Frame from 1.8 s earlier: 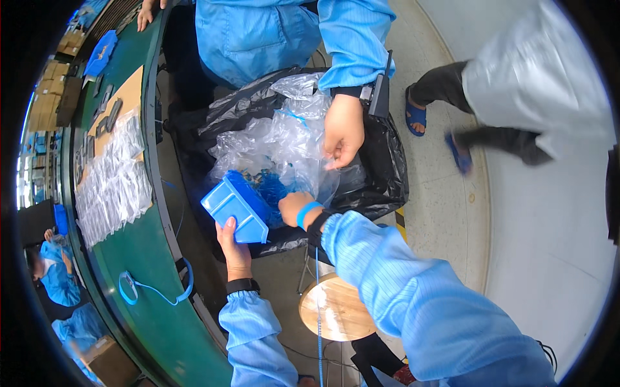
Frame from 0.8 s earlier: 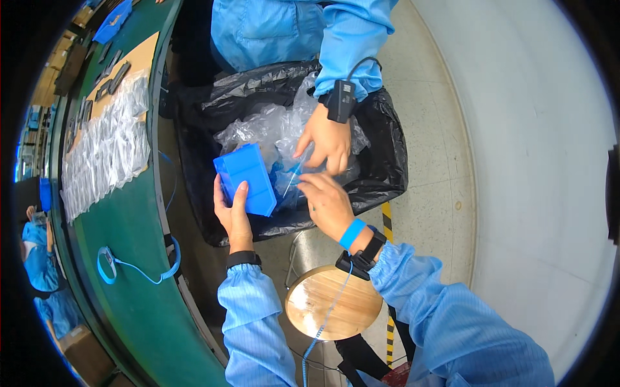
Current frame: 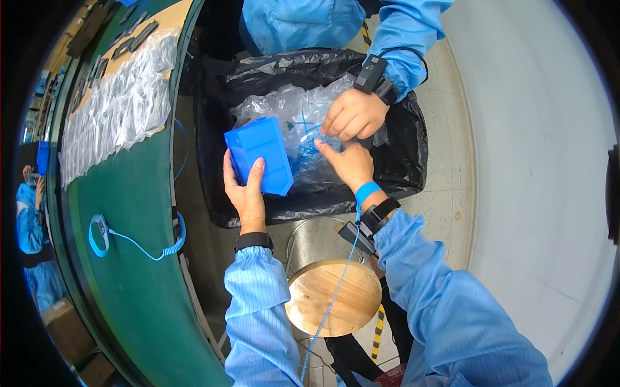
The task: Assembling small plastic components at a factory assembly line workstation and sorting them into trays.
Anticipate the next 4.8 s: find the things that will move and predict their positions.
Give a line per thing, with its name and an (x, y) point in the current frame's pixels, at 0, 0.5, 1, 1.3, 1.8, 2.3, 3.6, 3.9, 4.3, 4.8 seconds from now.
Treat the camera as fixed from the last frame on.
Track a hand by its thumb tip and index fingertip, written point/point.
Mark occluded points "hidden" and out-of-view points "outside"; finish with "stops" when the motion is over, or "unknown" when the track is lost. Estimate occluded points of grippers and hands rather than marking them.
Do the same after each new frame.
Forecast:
blue plastic parts bin: (259, 157) (256, 154) (254, 154) (253, 154) (255, 151) (264, 154) (256, 164) (254, 170) (256, 169) (246, 163)
bunch of blue twist ties in clear plastic: (304, 150) (304, 150) (304, 150) (304, 150) (306, 165) (296, 150) (294, 123) (286, 142) (298, 148) (301, 162)
left hand: (261, 160)/(232, 149) (256, 158)/(229, 150) (253, 157)/(228, 149) (252, 157)/(228, 149) (244, 155)/(237, 149) (253, 156)/(254, 149) (236, 153)/(263, 159) (236, 153)/(265, 163) (237, 160)/(258, 163) (218, 155)/(242, 155)
right hand: (316, 146)/(336, 152) (328, 142)/(336, 125) (338, 198)/(346, 183) (356, 185)/(351, 180) (333, 158)/(334, 159) (290, 146)/(287, 144) (276, 150)/(271, 144) (257, 163)/(249, 156) (261, 174)/(264, 177) (290, 160)/(278, 158)

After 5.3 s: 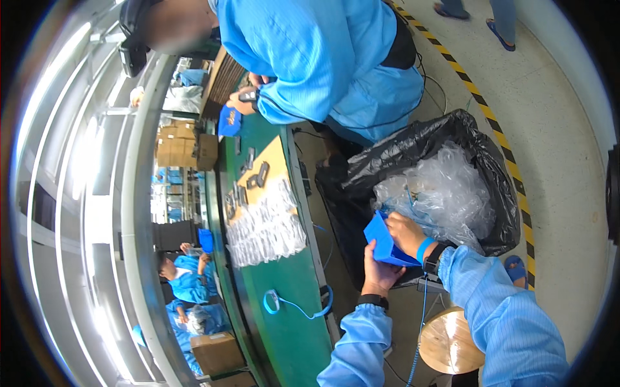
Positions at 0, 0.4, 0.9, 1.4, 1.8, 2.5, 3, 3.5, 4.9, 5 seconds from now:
blue plastic parts bin: (387, 242) (409, 233) (365, 229) (392, 235) (400, 224) (396, 232) (372, 244) (380, 232) (358, 248) (357, 248)
bunch of blue twist ties in clear plastic: (411, 237) (411, 235) (411, 233) (426, 192) (411, 200) (414, 239) (410, 196) (391, 210) (407, 224) (407, 224)
left hand: (373, 241)/(393, 240) (398, 233)/(407, 232) (353, 232)/(362, 223) (380, 234)/(388, 233) (389, 223)/(403, 224) (388, 230)/(405, 233) (343, 243)/(369, 239) (361, 231)/(383, 228) (329, 256)/(347, 241) (329, 256)/(346, 241)
right hand: (388, 233)/(387, 230) (397, 239)/(398, 234) (417, 228)/(415, 230) (434, 180)/(431, 186) (416, 194)/(407, 195) (402, 230)/(396, 233) (417, 187)/(415, 191) (382, 214)/(386, 213) (426, 191)/(424, 190) (412, 201)/(411, 198)

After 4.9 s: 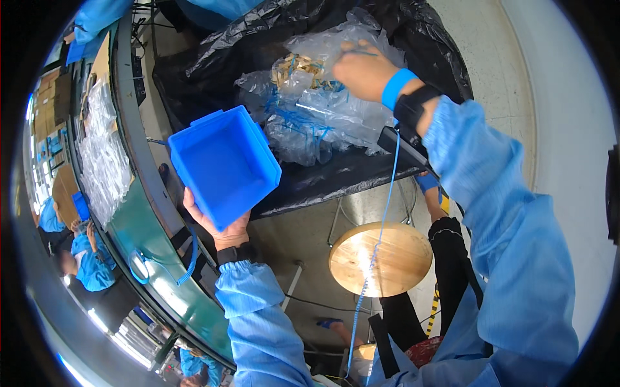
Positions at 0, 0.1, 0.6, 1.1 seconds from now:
blue plastic parts bin: (225, 166) (223, 166) (221, 160) (209, 165)
right hand: (326, 74)/(324, 73) (304, 87)/(302, 82) (287, 168)/(282, 164) (235, 191)/(251, 170)

